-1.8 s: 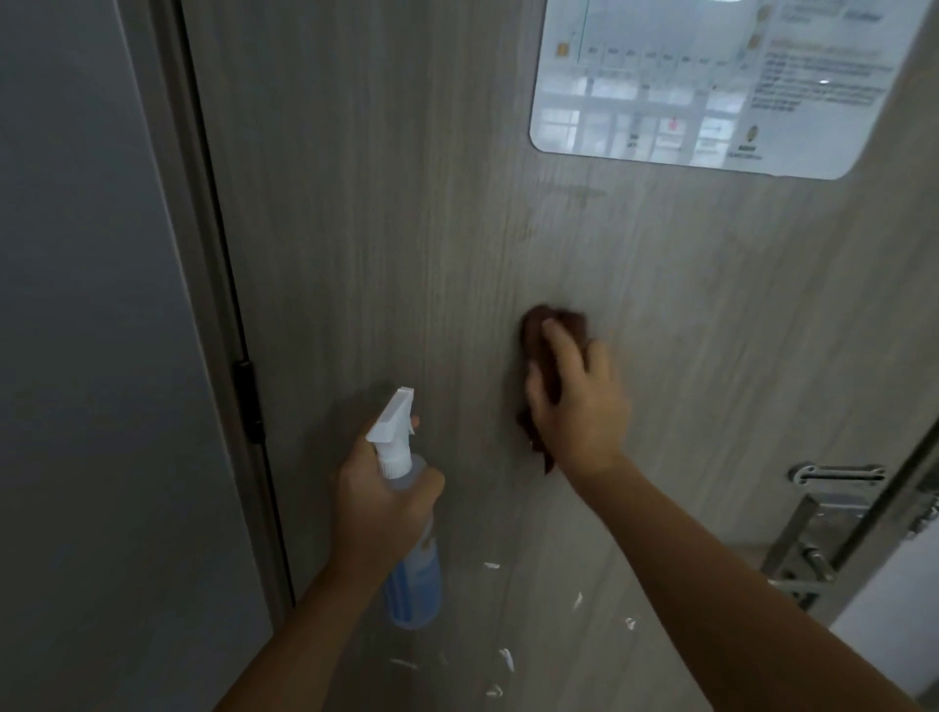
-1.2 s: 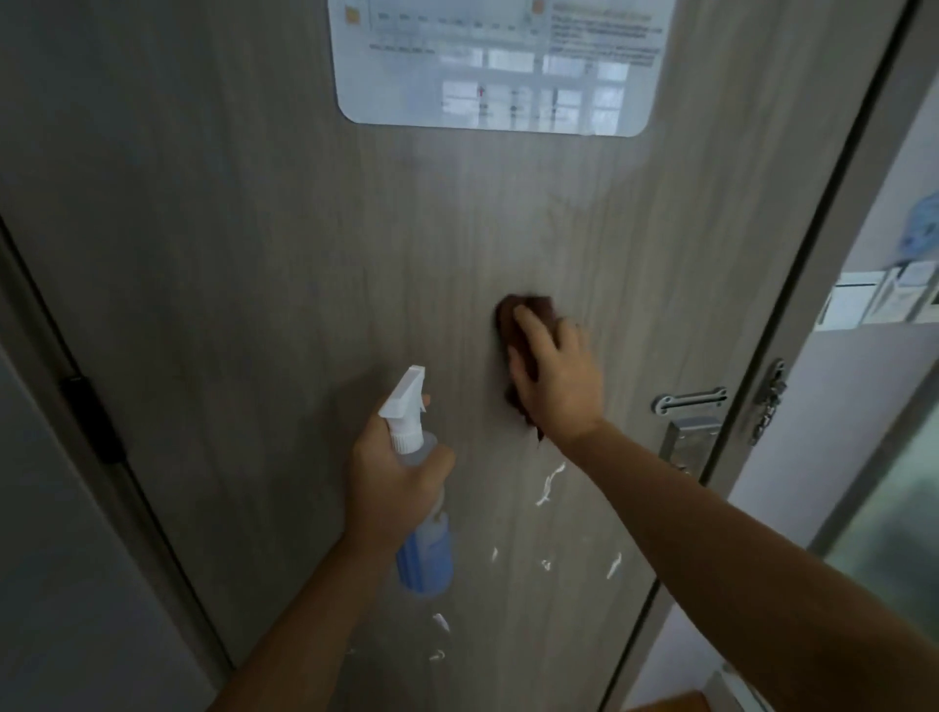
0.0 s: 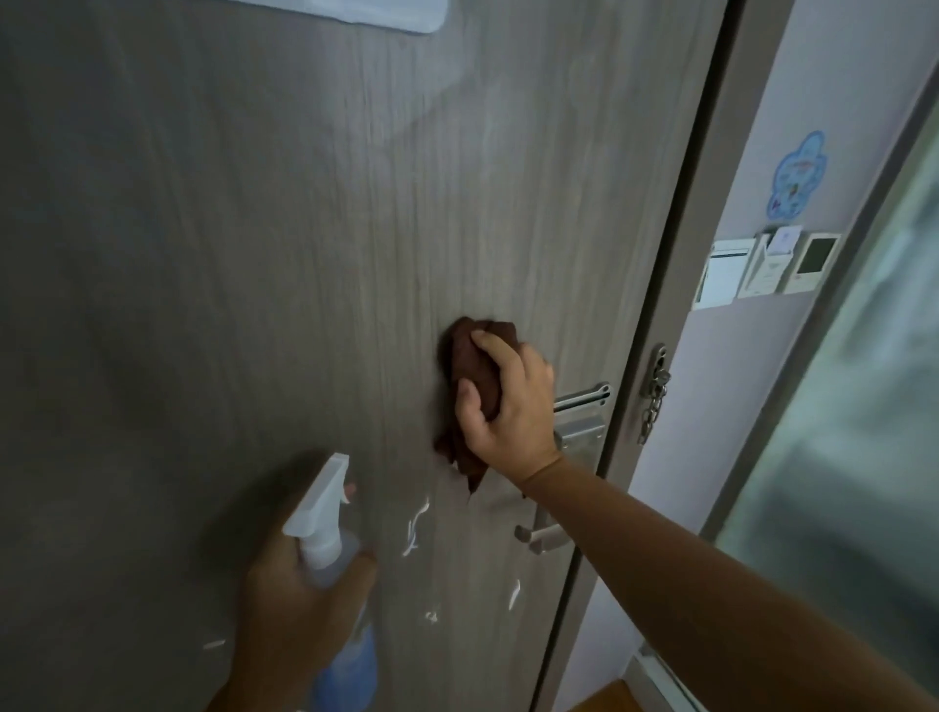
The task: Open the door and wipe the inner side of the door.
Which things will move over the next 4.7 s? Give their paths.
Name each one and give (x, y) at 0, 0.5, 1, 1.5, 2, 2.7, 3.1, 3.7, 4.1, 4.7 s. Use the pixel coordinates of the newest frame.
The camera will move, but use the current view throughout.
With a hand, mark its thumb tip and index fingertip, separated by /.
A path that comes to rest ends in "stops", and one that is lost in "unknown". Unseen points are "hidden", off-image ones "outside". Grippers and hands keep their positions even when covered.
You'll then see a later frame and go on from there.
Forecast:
spray bottle with blue liquid: (337, 609) (356, 622) (385, 665) (400, 641) (386, 650) (371, 696) (357, 684) (336, 639) stops
brown cloth: (475, 393) (471, 387) (472, 408) (485, 456) (480, 475) (473, 484) (470, 497) (468, 538) (460, 571) (443, 550)
left hand: (366, 564)/(350, 545) (398, 575)/(380, 525) (416, 630)/(399, 589) (433, 603)/(416, 574) (417, 594)/(403, 595) (405, 650)/(395, 627) (392, 643)/(380, 603) (369, 603)/(359, 566) (366, 593)/(361, 559) (365, 594)/(362, 556)
right hand: (467, 378)/(483, 333) (467, 364)/(481, 323) (451, 391)/(456, 350) (470, 443)/(472, 408) (464, 463)/(467, 430) (464, 470)/(469, 443) (454, 484)/(459, 454) (455, 516)/(469, 488) (426, 554)/(419, 527) (417, 528)/(429, 493)

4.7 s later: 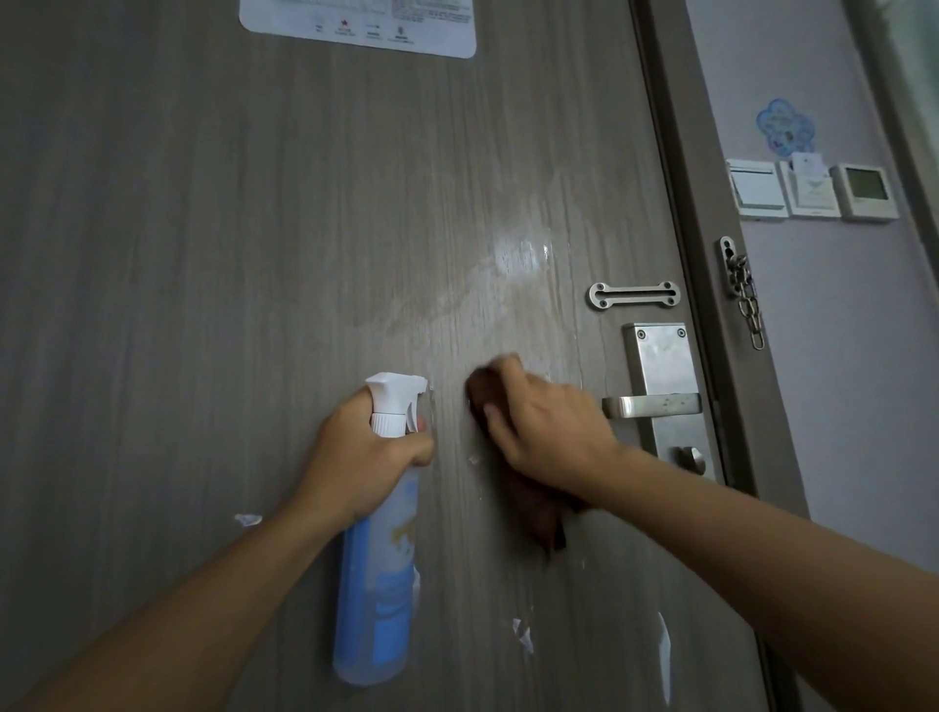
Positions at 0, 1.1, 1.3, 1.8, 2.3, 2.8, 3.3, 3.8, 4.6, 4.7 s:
brown cloth: (524, 458) (505, 473) (529, 331) (499, 462) (480, 473) (517, 428) (521, 428) (566, 283) (561, 300) (578, 295)
left hand: (422, 452)/(423, 422) (420, 454)/(418, 421) (419, 456)/(418, 421) (406, 451)/(403, 427) (406, 451)/(403, 425) (411, 456)/(411, 417) (411, 451)/(411, 419) (428, 444)/(430, 393) (420, 452)/(426, 411) (420, 454)/(424, 416)
right hand: (486, 400)/(497, 361) (486, 452)/(475, 397) (529, 297)/(531, 255) (471, 447)/(446, 401) (454, 460)/(445, 402) (506, 404)/(525, 351) (500, 402)/(502, 344) (557, 255)/(561, 220) (539, 280)/(552, 233) (556, 265)/(575, 225)

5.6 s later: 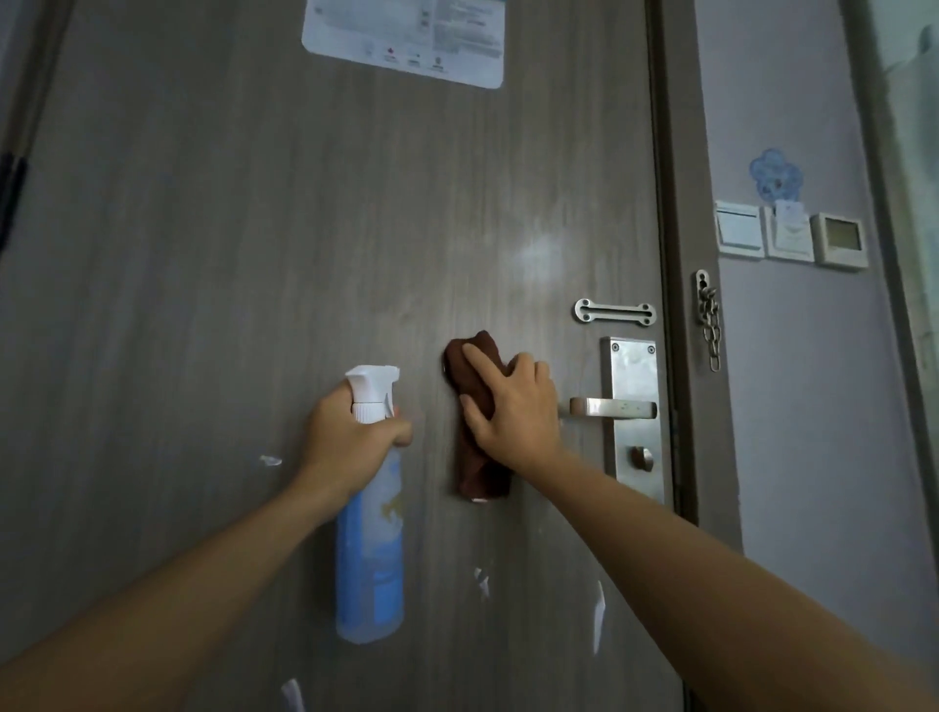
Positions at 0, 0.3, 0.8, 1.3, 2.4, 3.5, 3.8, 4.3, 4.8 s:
spray bottle with blue liquid: (370, 505) (371, 571) (398, 652) outside outside outside outside outside outside
brown cloth: (477, 415) (483, 463) (567, 539) (601, 604) (593, 609) (519, 589) (513, 609) (503, 595) (539, 635)
left hand: (407, 433)/(401, 397) (415, 495)/(410, 462) (443, 586)/(434, 552) (506, 649)/(501, 595) (521, 666)/(515, 626) (456, 681)/(454, 633) (445, 690)/(447, 656) (454, 698)/(451, 646) (476, 697)/(465, 648)
right hand: (467, 398)/(477, 348) (481, 453)/(482, 393) (560, 519)/(588, 463) (597, 575)/(626, 518) (582, 576)/(610, 515) (512, 564)/(530, 512) (510, 582)/(514, 529) (505, 567)/(510, 526) (543, 601)/(555, 557)

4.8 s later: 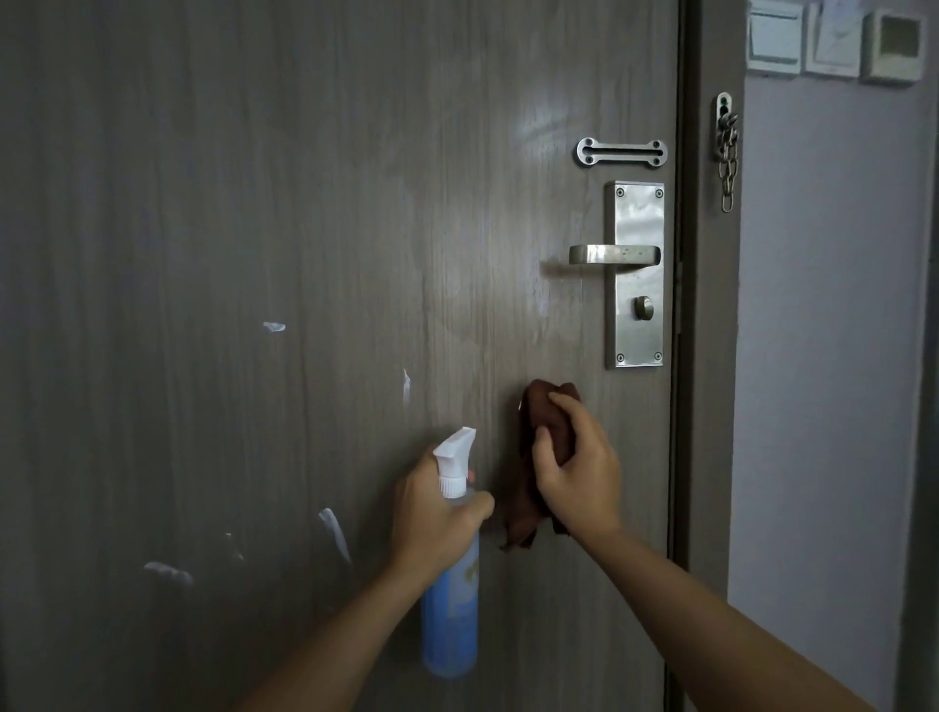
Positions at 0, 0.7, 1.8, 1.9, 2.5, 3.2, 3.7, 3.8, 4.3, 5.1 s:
spray bottle with blue liquid: (452, 553) (423, 544) (456, 559) (475, 565) (572, 560) (573, 607) (498, 499) stops
brown cloth: (538, 460) (486, 501) (513, 507) (568, 502) (657, 495) (659, 511) (625, 451) (618, 455) (604, 470) (622, 447)
left hand: (482, 504)/(472, 472) (446, 489)/(441, 451) (478, 508)/(467, 467) (498, 517)/(496, 459) (596, 514)/(587, 483) (606, 561)/(593, 535) (526, 459)/(530, 421) (525, 460)/(530, 424) (523, 456)/(518, 444) (522, 460)/(529, 432)
right hand: (542, 433)/(553, 397) (470, 480)/(468, 434) (507, 498)/(509, 437) (562, 486)/(581, 433) (650, 475)/(676, 426) (650, 488)/(672, 438) (622, 434)/(643, 396) (611, 434)/(635, 403) (596, 449)/(614, 416) (633, 419)/(656, 402)

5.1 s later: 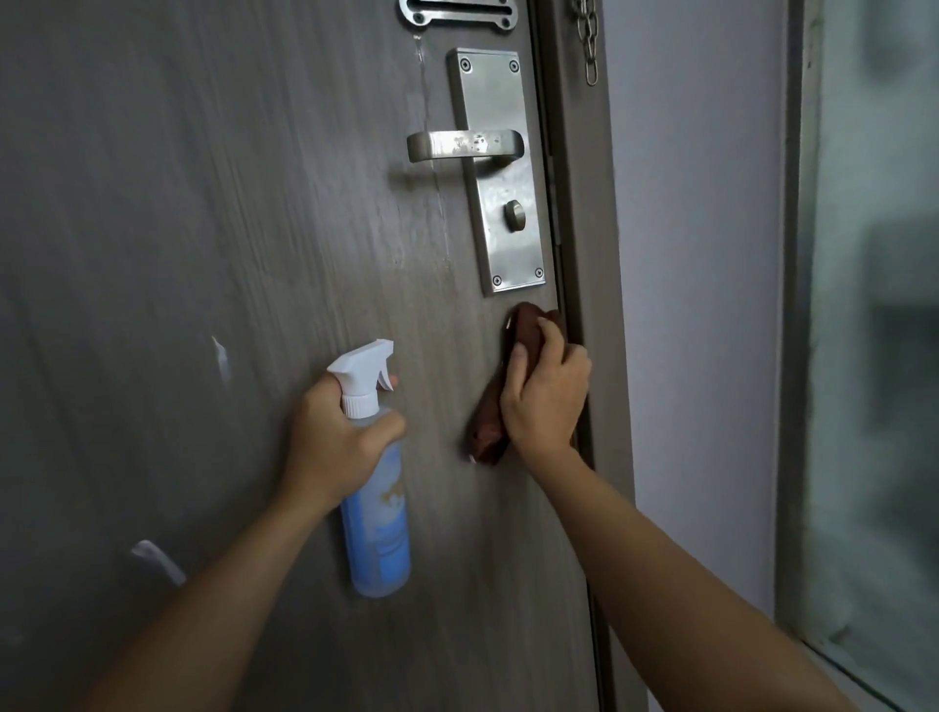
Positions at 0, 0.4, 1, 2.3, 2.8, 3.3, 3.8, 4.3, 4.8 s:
spray bottle with blue liquid: (371, 471) (372, 472) (371, 475) (359, 482) (173, 551) (108, 555) outside outside outside
brown cloth: (514, 382) (483, 424) (502, 374) (468, 389) (329, 359) (286, 355) (261, 442) (240, 393) (242, 320)
left hand: (392, 421)/(397, 387) (395, 420)/(389, 410) (391, 423)/(383, 409) (370, 430)/(363, 390) (198, 469)/(183, 443) (145, 469)/(149, 436) (26, 465)/(31, 423) outside/(1, 437) (30, 481)/(31, 429)
right hand: (520, 348)/(543, 325) (477, 395)/(490, 362) (508, 339)/(529, 320) (466, 356)/(489, 325) (322, 345)/(349, 281) (283, 327)/(303, 269) (233, 426)/(236, 372) (217, 375)/(246, 307) (228, 291)/(264, 232)

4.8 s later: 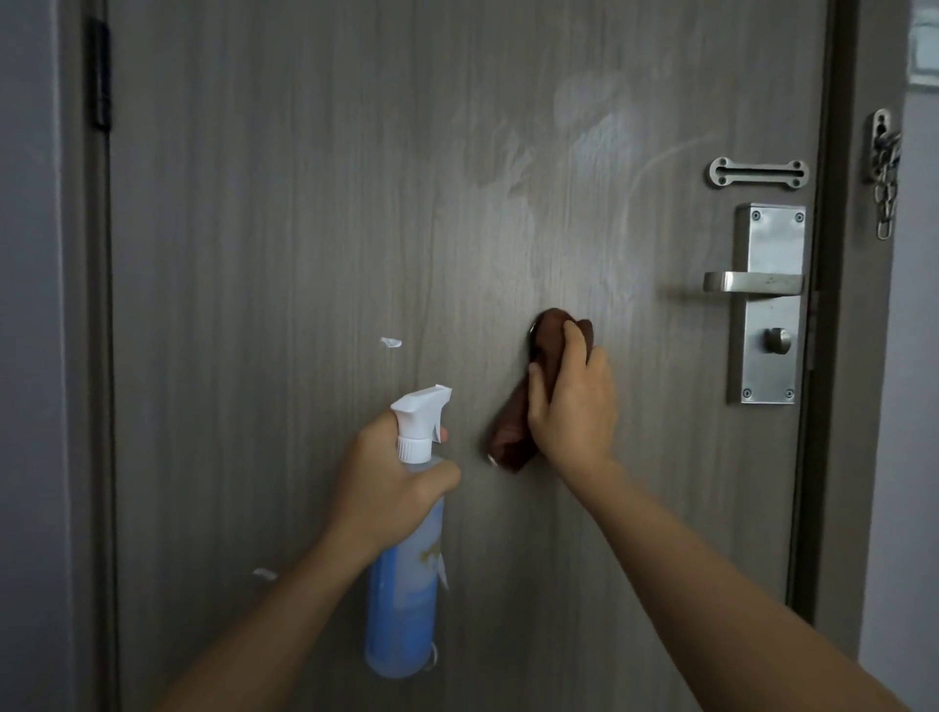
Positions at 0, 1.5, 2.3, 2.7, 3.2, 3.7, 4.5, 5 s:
spray bottle with blue liquid: (408, 534) (356, 491) (346, 474) (284, 460) (275, 467) stops
brown cloth: (538, 388) (486, 334) (485, 335) (470, 337) (443, 394) (427, 371) (436, 432) (446, 374)
left hand: (444, 476)/(443, 441) (389, 429)/(382, 401) (370, 410)/(369, 378) (317, 412)/(334, 368) (307, 416)/(325, 370) stops
right hand: (536, 365)/(571, 327) (477, 296)/(502, 273) (473, 300)/(501, 275) (473, 291)/(493, 270) (398, 376)/(406, 348) (391, 340)/(401, 311) (388, 408)/(393, 384) (409, 334)/(416, 312)

